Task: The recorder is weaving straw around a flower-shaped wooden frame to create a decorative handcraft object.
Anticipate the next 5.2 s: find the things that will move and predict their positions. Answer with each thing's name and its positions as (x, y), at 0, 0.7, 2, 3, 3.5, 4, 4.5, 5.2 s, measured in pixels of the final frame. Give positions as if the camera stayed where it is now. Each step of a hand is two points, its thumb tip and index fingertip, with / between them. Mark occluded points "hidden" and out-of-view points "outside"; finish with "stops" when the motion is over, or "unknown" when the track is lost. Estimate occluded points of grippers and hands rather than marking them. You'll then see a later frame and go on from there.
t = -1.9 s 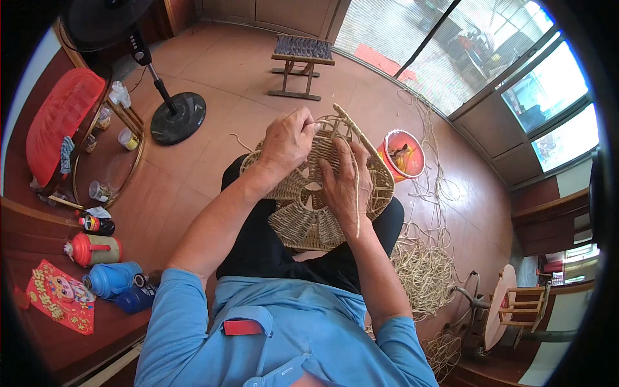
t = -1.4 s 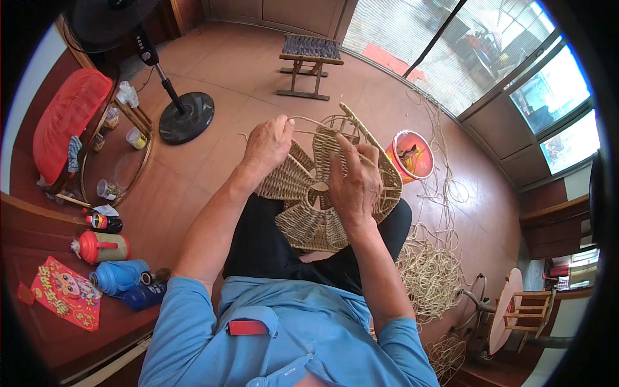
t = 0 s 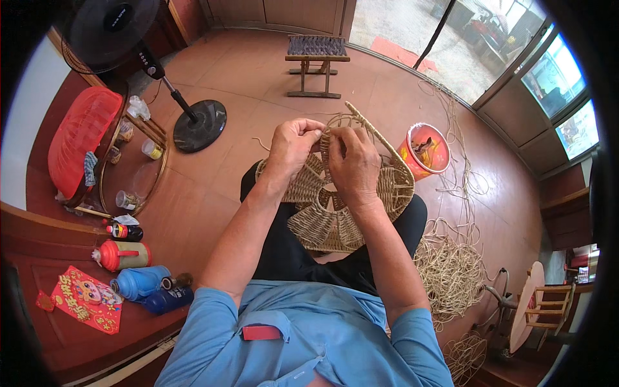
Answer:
straw weaving strand: (324, 130) (325, 137) (355, 114) (412, 161) (356, 150) (321, 115) (326, 117) (345, 116)
left hand: (321, 129)/(326, 128) (321, 135)/(321, 126) (326, 128)/(333, 134) (342, 140)/(342, 136) (352, 136)/(349, 133) (351, 142)/(351, 137) stops
right hand: (335, 138)/(336, 133) (329, 152)/(337, 153) (337, 135)/(344, 133) (398, 153)/(391, 149) (375, 147)/(384, 120) (363, 142)/(385, 115) (366, 142)/(385, 119) (371, 146)/(372, 138)

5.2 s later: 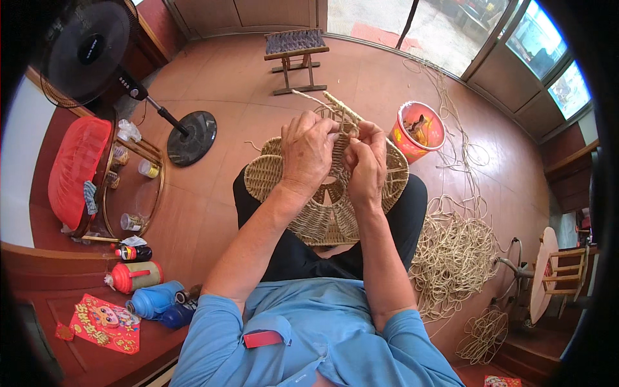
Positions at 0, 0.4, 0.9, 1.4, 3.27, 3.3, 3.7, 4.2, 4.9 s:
straw weaving strand: (327, 106) (377, 126) (398, 147) (391, 139) (350, 141) (350, 142) (369, 167) (352, 126) (362, 123)
left hand: (335, 136)/(334, 128) (348, 138)/(350, 132) (357, 133)/(351, 134) (354, 133)/(352, 136) (346, 147)/(337, 145) (346, 151)/(334, 151) (374, 190)/(357, 200) (327, 105)/(322, 127) (362, 130)/(352, 147)
right hand: (358, 133)/(358, 125) (393, 139)/(392, 132) (415, 147)/(413, 142) (377, 152)/(380, 142) (358, 137)/(368, 136) (357, 138)/(368, 137) (359, 152)/(374, 152) (361, 140)/(371, 143) (359, 134)/(357, 131)

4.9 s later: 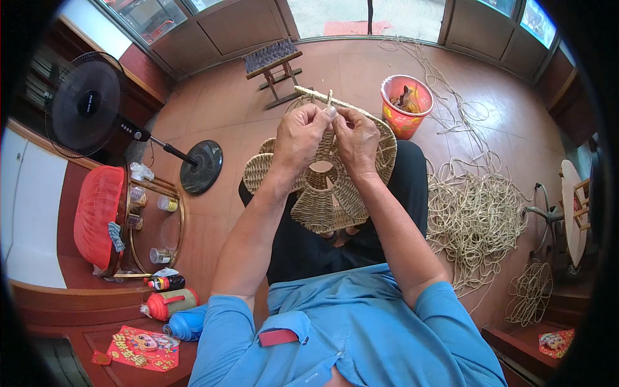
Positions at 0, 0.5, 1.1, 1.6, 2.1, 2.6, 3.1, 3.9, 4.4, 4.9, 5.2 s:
straw weaving strand: (330, 100) (329, 97) (332, 105) (335, 115) (318, 124) (309, 124) (303, 94) (317, 92) (305, 100) (296, 117) (292, 119)
left hand: (331, 106)/(328, 124) (323, 110)/(319, 82) (328, 113)/(314, 78) (336, 119)/(332, 115) (298, 118)/(296, 112) (287, 117)/(289, 113) (282, 82)/(291, 79) (311, 101)/(309, 92) (296, 103)/(299, 97) (280, 114)/(286, 123) (274, 115)/(279, 124)
right hand: (336, 113)/(335, 112) (341, 116)/(335, 108) (347, 122)/(339, 115) (347, 123)/(340, 118) (347, 126)/(342, 115) (337, 133)/(329, 109) (322, 140)/(317, 107) (316, 136)/(316, 111) (316, 135)/(315, 111) stops

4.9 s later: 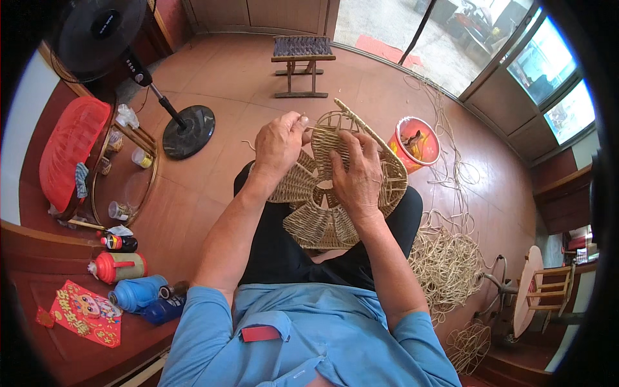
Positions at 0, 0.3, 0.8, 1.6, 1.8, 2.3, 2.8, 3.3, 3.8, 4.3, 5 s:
straw weaving strand: (320, 129) (314, 128) (305, 126) (321, 123) (325, 120) (322, 133) (333, 137) (321, 130) (316, 125) (328, 128) (342, 129)
left hand: (307, 119)/(306, 129) (299, 117)/(298, 127) (302, 119)/(301, 132) (311, 125)/(315, 126) (316, 124)/(322, 128) (312, 129)/(314, 129) (312, 130)/(315, 128) (313, 130)/(315, 129) (310, 127)/(312, 130) (313, 123)/(319, 127) (318, 127)/(325, 131)
right hand: (337, 155)/(344, 133) (336, 154)/(341, 132) (314, 126)/(320, 127) (333, 128)/(333, 122) (335, 130)/(334, 122) (327, 144)/(332, 143) (341, 147)/(344, 147) (327, 137)/(331, 132) (320, 130)/(323, 128) (340, 133)/(341, 131) (353, 140)/(355, 133)

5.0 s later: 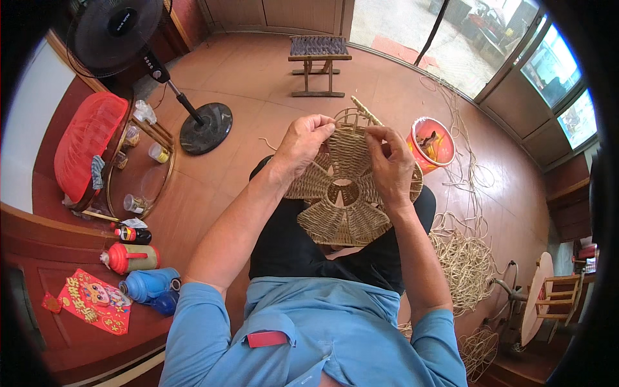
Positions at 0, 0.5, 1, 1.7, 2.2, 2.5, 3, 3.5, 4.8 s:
straw weaving strand: (358, 127) (385, 145) (349, 127) (360, 130) (355, 118) (357, 117) (364, 116) (363, 116) (358, 122)
left hand: (334, 124)/(341, 128) (333, 126)/(340, 128) (341, 125)/(344, 126) (348, 130)/(348, 132) (352, 132)/(350, 133) (355, 136)/(358, 133) (362, 129)/(362, 130) stops
right hand: (368, 138)/(370, 131) (351, 129)/(354, 126) (360, 137)/(359, 132) (372, 136)/(373, 131) (361, 119)/(371, 126) (365, 120)/(375, 125) (369, 122)/(378, 127) (368, 124)/(374, 128) (367, 135)/(368, 129)

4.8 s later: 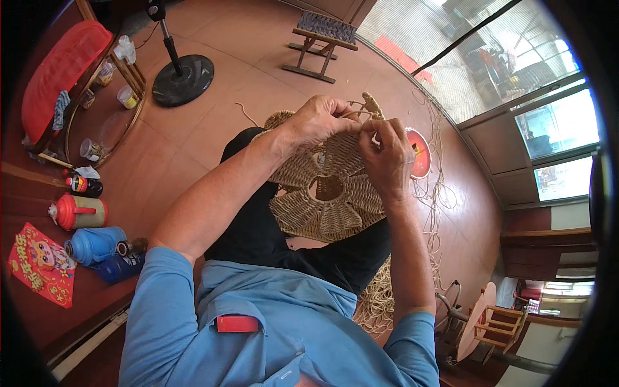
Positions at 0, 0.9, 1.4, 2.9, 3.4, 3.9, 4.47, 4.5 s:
left hand: (361, 126)/(360, 127) (348, 123)/(346, 126) (342, 115)/(343, 120) (281, 118)/(276, 130) (278, 118)/(271, 130) (265, 116)/(259, 131) (267, 116)/(264, 130) (268, 117)/(265, 130)
right hand: (365, 134)/(369, 128) (361, 137)/(365, 130) (398, 153)/(405, 146) (425, 198)/(416, 189) (421, 207)/(417, 199) (385, 209)/(399, 199) (379, 191)/(389, 187) (376, 191)/(386, 189)

